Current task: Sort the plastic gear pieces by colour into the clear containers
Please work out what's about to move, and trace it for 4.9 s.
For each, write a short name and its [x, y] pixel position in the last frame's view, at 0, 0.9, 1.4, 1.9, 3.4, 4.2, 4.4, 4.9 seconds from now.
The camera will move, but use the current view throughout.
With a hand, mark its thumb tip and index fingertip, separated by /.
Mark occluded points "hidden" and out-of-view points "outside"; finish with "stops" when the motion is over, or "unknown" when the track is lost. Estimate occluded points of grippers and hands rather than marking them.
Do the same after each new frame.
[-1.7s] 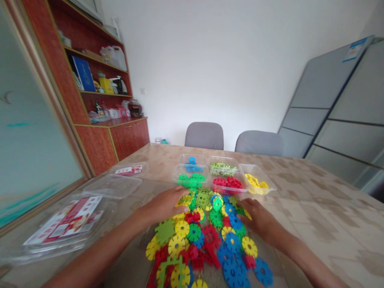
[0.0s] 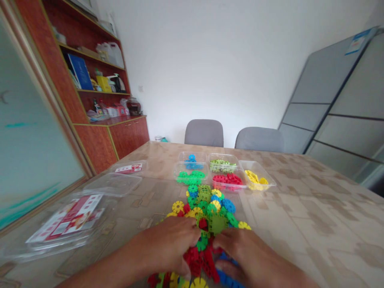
bunch of red plastic pieces: [208, 258] [206, 259] [236, 237] [212, 255] [235, 182] [230, 179] [230, 179] hidden
red plastic piece: [193, 258] [193, 252] [198, 269] [196, 261] [208, 228] [209, 215] [212, 195] [223, 176]
left hand: [189, 278]/[192, 249] [193, 260]/[198, 246] [193, 285]/[206, 265] [192, 278]/[198, 256] [208, 239]/[213, 231] [209, 223]/[214, 216] [211, 201]/[216, 197] [230, 167]/[230, 163]
right hand: [218, 264]/[217, 259] [211, 273]/[210, 266] [239, 238]/[236, 239] [221, 267]/[212, 254] [234, 184]/[232, 181] [241, 172]/[231, 166] [236, 171]/[227, 164] [244, 183]/[238, 184]

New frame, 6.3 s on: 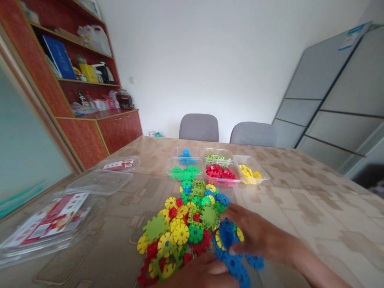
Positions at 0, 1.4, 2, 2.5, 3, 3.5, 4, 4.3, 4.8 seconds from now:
bunch of blue gear discs: [229, 242] [235, 239] [237, 259] [220, 257] [217, 255] [218, 256] [215, 249] [214, 239] [215, 231]
blue gear disc: [223, 258] [213, 259] [212, 262] [209, 258] [211, 255] [212, 257] [209, 250] [207, 241] hidden
left hand: outside [214, 284]/[211, 253] [217, 287]/[211, 254] [209, 274]/[212, 258] [206, 274]/[207, 249] [208, 283]/[210, 250] [207, 267]/[207, 252] [208, 254]/[206, 243] [210, 247]/[207, 233]
right hand: [232, 251]/[223, 225] [240, 244]/[230, 237] [246, 273]/[238, 252] [233, 262]/[226, 248] unknown

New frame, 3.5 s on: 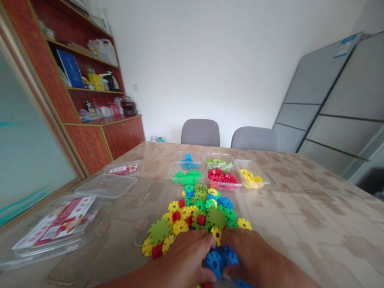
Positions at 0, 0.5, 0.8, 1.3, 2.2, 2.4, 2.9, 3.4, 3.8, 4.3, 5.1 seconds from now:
bunch of blue gear discs: [221, 259] [217, 253] [216, 242] [217, 234] [188, 161] stops
blue gear disc: [214, 262] [211, 254] [210, 244] hidden hidden hidden hidden hidden hidden hidden hidden
solid lime green square piece: [216, 218] [216, 218] [216, 218] [216, 218] [216, 218] [216, 218] [216, 218] [217, 217] [217, 210] [222, 212] [223, 215]
lime green square frame piece: [201, 220] [201, 220] [201, 220] [201, 220] [201, 220] [201, 220] [201, 220] [198, 214] [194, 194] [200, 196] [204, 219]
lime green lattice piece: [201, 192] [201, 192] [201, 192] [201, 192] [201, 192] [201, 192] [201, 192] [201, 192] [201, 192] [202, 195] [204, 204]
left hand: [211, 287]/[212, 254] [210, 271]/[209, 256] [210, 258]/[208, 247] [212, 250]/[210, 236] [201, 233]/[211, 219] [200, 232]/[209, 222] [196, 216]/[203, 206] [195, 213]/[200, 213] [192, 188]/[196, 185] [197, 197]/[200, 194] [198, 207]/[208, 198]
right hand: [231, 277]/[223, 256] [224, 266]/[221, 252] [218, 252]/[222, 245] [219, 237]/[221, 240] [193, 148]/[193, 144] [194, 157]/[194, 152] [255, 237]/[241, 220] [228, 235]/[218, 212] [224, 217]/[222, 224] [225, 218]/[218, 204] [224, 214]/[226, 220]

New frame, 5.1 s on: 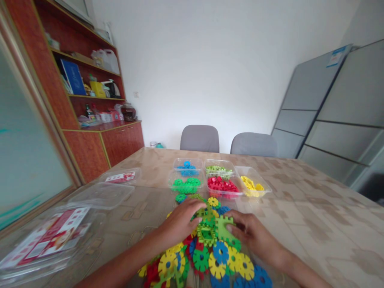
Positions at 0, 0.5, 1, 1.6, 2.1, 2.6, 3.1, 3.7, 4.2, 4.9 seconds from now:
solid lime green square piece: [224, 228] [207, 236] [208, 239] [213, 226] [212, 228] [211, 230] [207, 232] [216, 185] [216, 168] hidden
lime green square frame piece: [207, 230] [207, 230] [207, 230] [207, 230] [207, 230] [195, 230] [198, 235] [215, 186] hidden hidden
lime green lattice piece: [205, 214] [198, 208] [199, 206] [212, 224] [211, 227] [211, 230] [207, 232] [216, 185] [216, 168] [214, 167]
left hand: [198, 219]/[208, 208] [193, 218]/[201, 199] [195, 217]/[202, 198] [203, 238]/[217, 212] [190, 237]/[191, 229] [195, 225]/[194, 227] [200, 220]/[200, 228] [199, 205]/[203, 202] [197, 204]/[200, 204] [199, 208]/[203, 207]
right hand: [226, 226]/[227, 232] [211, 235]/[207, 229] [206, 253]/[208, 237] [219, 206]/[214, 218] unknown

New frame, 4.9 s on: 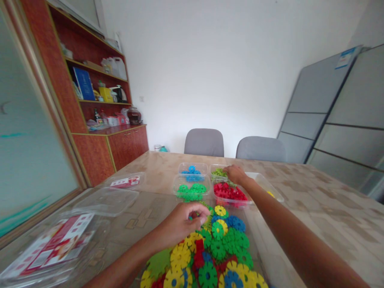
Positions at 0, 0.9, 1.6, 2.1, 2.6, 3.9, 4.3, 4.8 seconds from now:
bunch of green gear discs: [236, 243] [236, 243] [236, 243] [236, 243] [236, 243] [251, 256] stops
green gear disc: [208, 275] [208, 275] [208, 275] [208, 275] [208, 275] [208, 275] outside outside
left hand: [206, 218]/[210, 217] [206, 223]/[211, 223] [204, 223]/[210, 224] [179, 210]/[182, 210] [196, 222]/[199, 216] [220, 260]/[221, 267] outside outside/[213, 279]
right hand: [223, 173]/[223, 170] [218, 172]/[218, 169] [218, 172]/[218, 170] [228, 182]/[224, 185] [231, 230]/[222, 224] [254, 252]/[253, 257] [255, 265]/[249, 254] [253, 263]/[248, 254]

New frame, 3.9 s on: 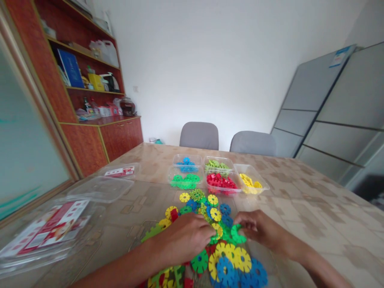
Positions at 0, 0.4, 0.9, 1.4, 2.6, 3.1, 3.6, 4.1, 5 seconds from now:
bunch of green gear discs: [236, 234] [235, 234] [234, 234] [238, 233] [234, 232] [235, 237] [218, 240] [212, 237] [186, 181]
green gear disc: [200, 261] [198, 268] [201, 266] [198, 258] [201, 251] [203, 249] [210, 238] [210, 238] [184, 181]
left hand: [209, 238]/[210, 244] [195, 268]/[200, 272] [193, 283]/[202, 254] [192, 261]/[200, 257] [196, 251]/[199, 253] [197, 249]/[202, 250] [203, 238]/[213, 229] [209, 242]/[209, 241] [173, 173]/[176, 175]
right hand: [239, 231]/[238, 235] [240, 242]/[235, 234] [238, 241]/[235, 234] [242, 240]/[239, 234] [230, 241]/[228, 233] [238, 240]/[237, 234] [222, 235]/[226, 232] [217, 241]/[223, 237] [221, 221]/[222, 224]

